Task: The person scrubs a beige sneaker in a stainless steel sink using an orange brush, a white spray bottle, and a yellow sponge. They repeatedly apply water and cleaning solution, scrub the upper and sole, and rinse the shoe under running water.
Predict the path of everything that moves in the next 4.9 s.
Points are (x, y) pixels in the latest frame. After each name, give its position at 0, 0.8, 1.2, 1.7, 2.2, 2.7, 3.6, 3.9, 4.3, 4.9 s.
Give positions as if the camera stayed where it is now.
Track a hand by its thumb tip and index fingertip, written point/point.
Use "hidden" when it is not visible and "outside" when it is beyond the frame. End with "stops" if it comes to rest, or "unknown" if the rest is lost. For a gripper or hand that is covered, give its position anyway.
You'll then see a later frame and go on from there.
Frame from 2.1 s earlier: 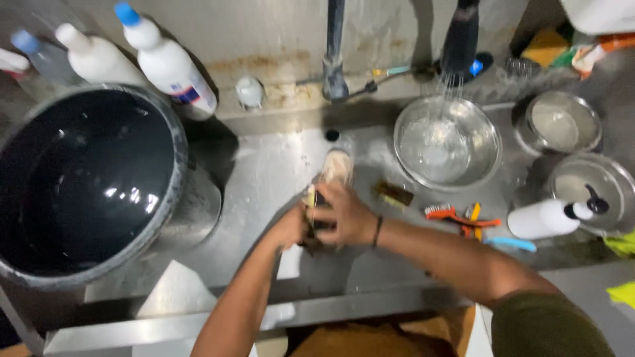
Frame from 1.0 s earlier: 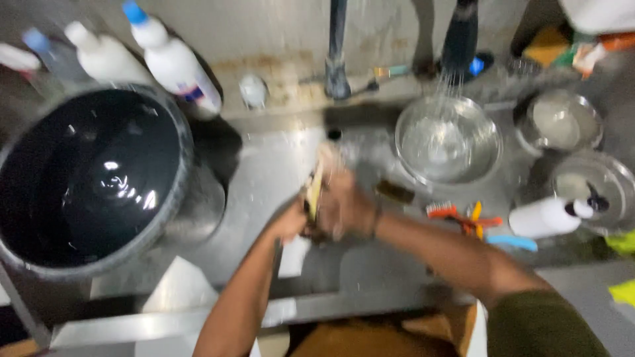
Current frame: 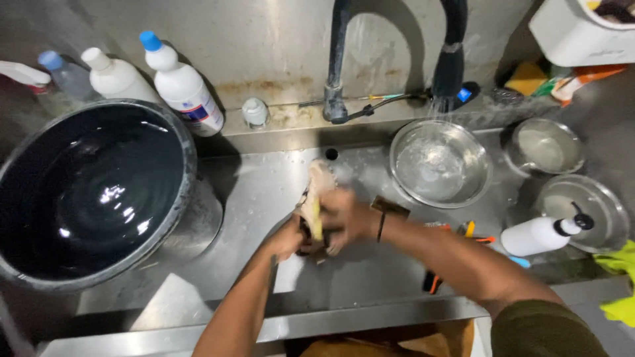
beige sneaker: (316, 203) (333, 221) (308, 226) (288, 225) (292, 226) (301, 222) (327, 210) (330, 208) (304, 213) (309, 220)
black brush with yellow bristles: (319, 218) (421, 172) (383, 177) (306, 216) (310, 209) (419, 155) (372, 189) (371, 193) (424, 169) (346, 199)
left hand: (303, 239)/(303, 214) (333, 245)/(332, 243) (299, 247)/(299, 211) (291, 250)/(290, 215) (293, 250)/(293, 216) (324, 228)/(306, 202) (324, 214)/(318, 196) (324, 217)/(311, 199) (308, 220)/(288, 200) (301, 238)/(293, 194)
right hand: (325, 239)/(314, 218) (410, 176)/(422, 162) (371, 190)/(381, 176) (306, 227)/(307, 209) (313, 214)/(315, 197) (404, 167)/(418, 150) (354, 197)/(363, 179) (350, 202)/(359, 184) (401, 177)/(421, 165) (333, 204)/(339, 189)

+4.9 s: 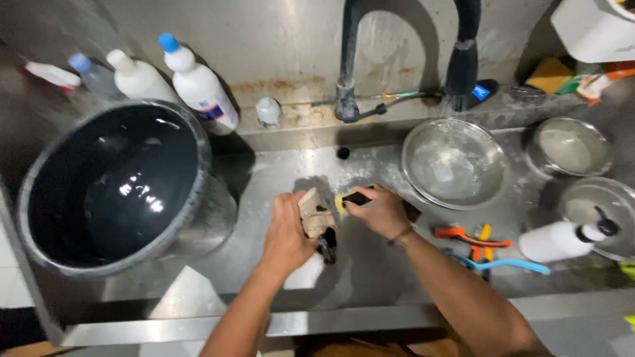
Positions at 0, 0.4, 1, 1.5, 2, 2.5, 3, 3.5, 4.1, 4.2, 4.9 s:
beige sneaker: (316, 220) (295, 226) (291, 231) (309, 213) (322, 220) (328, 213) (334, 218) (339, 219) (344, 226) (342, 219) (340, 234)
black brush with yellow bristles: (353, 200) (308, 225) (325, 207) (380, 253) (388, 257) stops
brown brush with yellow bristles: (410, 210) (410, 210) (410, 210) (410, 210) (410, 210) (410, 210) (410, 210) (390, 212) (385, 175) (358, 194) (363, 207)
left hand: (309, 237)/(302, 194) (300, 236)/(287, 204) (290, 239)/(276, 204) (294, 209)/(289, 214) (309, 207)/(310, 211) (322, 206)/(296, 188) (320, 204)/(317, 212) (328, 207)/(330, 205) (338, 208)/(335, 196) (340, 209)/(322, 193) (327, 216)/(320, 205)
right hand: (341, 206)/(348, 192) (315, 228)/(319, 209) (319, 217)/(328, 199) (370, 260)/(377, 243) (320, 176)/(315, 187) (323, 172)/(321, 183) (383, 197)/(364, 182) (416, 216)/(397, 185) (385, 186)/(394, 164) (356, 196)/(363, 181) (360, 216)/(369, 191)

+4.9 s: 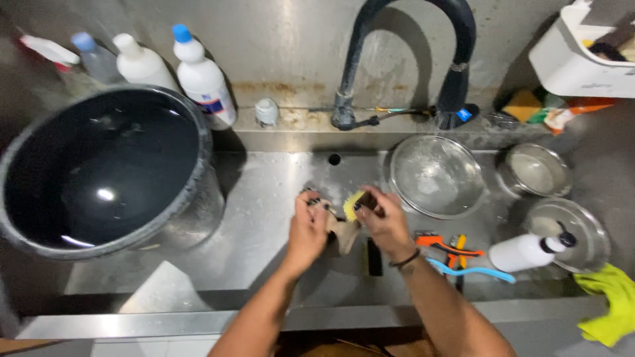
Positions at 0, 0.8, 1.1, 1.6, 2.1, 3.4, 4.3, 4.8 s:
beige sneaker: (337, 228) (353, 222) (335, 216) (354, 231) (326, 228) (330, 236) (312, 249) (309, 227)
brown brush with yellow bristles: (360, 204) (372, 209) (434, 182) (381, 202) (419, 174) (407, 183) (359, 204) (435, 176)
left hand: (326, 211)/(320, 200) (334, 213)/(325, 201) (324, 195)/(316, 185) (339, 207)/(330, 202) (307, 205)/(310, 193) (305, 216)/(303, 195) (281, 237)/(285, 213) (299, 257)/(288, 253)
right hand: (357, 213)/(366, 190) (357, 225)/(365, 205) (417, 186)/(431, 173) (369, 214)/(375, 195) (408, 178)/(421, 165) (395, 191)/(409, 184) (342, 212)/(350, 200) (421, 173)/(439, 167)

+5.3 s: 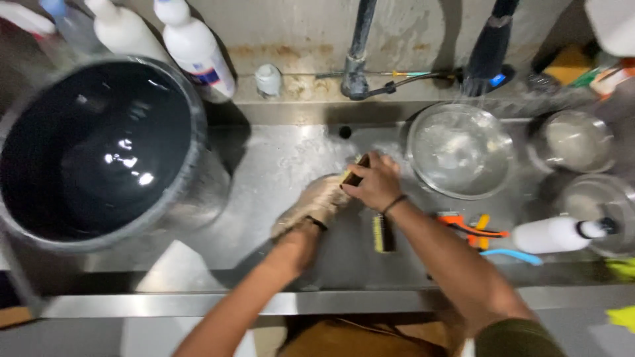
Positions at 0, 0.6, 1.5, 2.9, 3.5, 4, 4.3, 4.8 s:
beige sneaker: (314, 205) (321, 209) (340, 190) (296, 218) (300, 226) (317, 226) stops
brown brush with yellow bristles: (355, 172) (361, 175) (439, 162) (307, 207) (316, 191) (353, 176) (408, 154) (350, 192)
left hand: (311, 236)/(311, 236) (285, 232)/(292, 232) (327, 163)/(298, 157) (281, 258)/(291, 207) (271, 261)/(292, 215) (275, 247)/(291, 221) (272, 257)/(293, 225) (265, 269)/(296, 222)
right hand: (335, 194)/(341, 181) (355, 183)/(363, 167) (427, 162)/(443, 150) (321, 195)/(321, 184) (329, 190)/(330, 181) (345, 182)/(348, 170) (396, 172)/(406, 154) (344, 203)/(347, 190)

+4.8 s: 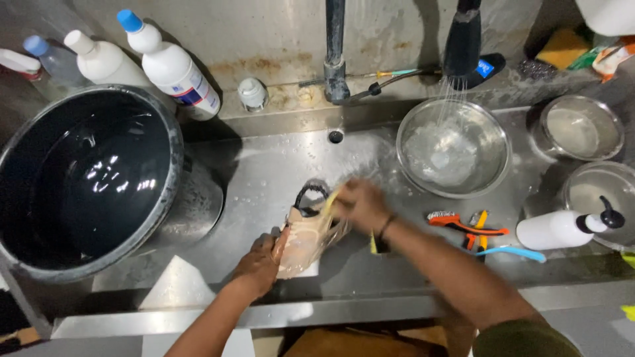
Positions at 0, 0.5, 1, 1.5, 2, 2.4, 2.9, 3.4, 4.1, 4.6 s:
beige sneaker: (308, 236) (298, 234) (313, 234) (315, 224) (321, 221) (302, 217) (303, 219) (310, 213) (315, 203) (300, 209)
brown brush with yellow bristles: (336, 201) (310, 230) (386, 185) (337, 189) (374, 161) (357, 179) (345, 174) (442, 163) (345, 191) (313, 203)
left hand: (255, 283)/(285, 234) (269, 281)/(286, 228) (275, 279)/(285, 228) (292, 256)/(300, 221) (296, 255)/(303, 222) (283, 231)/(288, 218) (280, 236)/(280, 226) (279, 222)/(290, 205) (300, 226)/(297, 181) (303, 228)/(300, 177)
right hand: (331, 213)/(334, 199) (309, 237)/(319, 219) (370, 197)/(376, 176) (347, 206)/(356, 189) (362, 174)/(374, 157) (358, 181)/(364, 171) (330, 190)/(337, 175) (426, 162)/(447, 149) (330, 214)/(336, 191) (323, 216)/(324, 182)

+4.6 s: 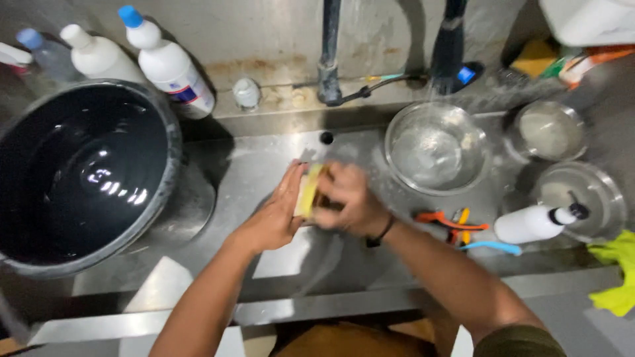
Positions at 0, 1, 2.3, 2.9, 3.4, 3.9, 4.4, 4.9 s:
beige sneaker: (304, 196) (331, 188) (323, 195) (319, 184) (309, 201) (312, 191) (308, 205) (310, 203)
brown brush with yellow bristles: (316, 191) (346, 167) (347, 175) (382, 175) (322, 180) (375, 174) (321, 174) (332, 180)
left hand: (306, 215)/(304, 165) (330, 211)/(329, 153) (311, 176)/(316, 170) (292, 156)/(296, 151) (310, 149)/(313, 147) (291, 157)/(299, 154) (299, 161)/(306, 153) (296, 165)/(302, 159)
right hand: (325, 204)/(326, 171) (343, 212)/(332, 177) (334, 198)/(342, 169) (368, 189)/(379, 169) (328, 193)/(332, 159) (367, 191)/(376, 159) (320, 194)/(334, 159) (323, 202)/(332, 169)

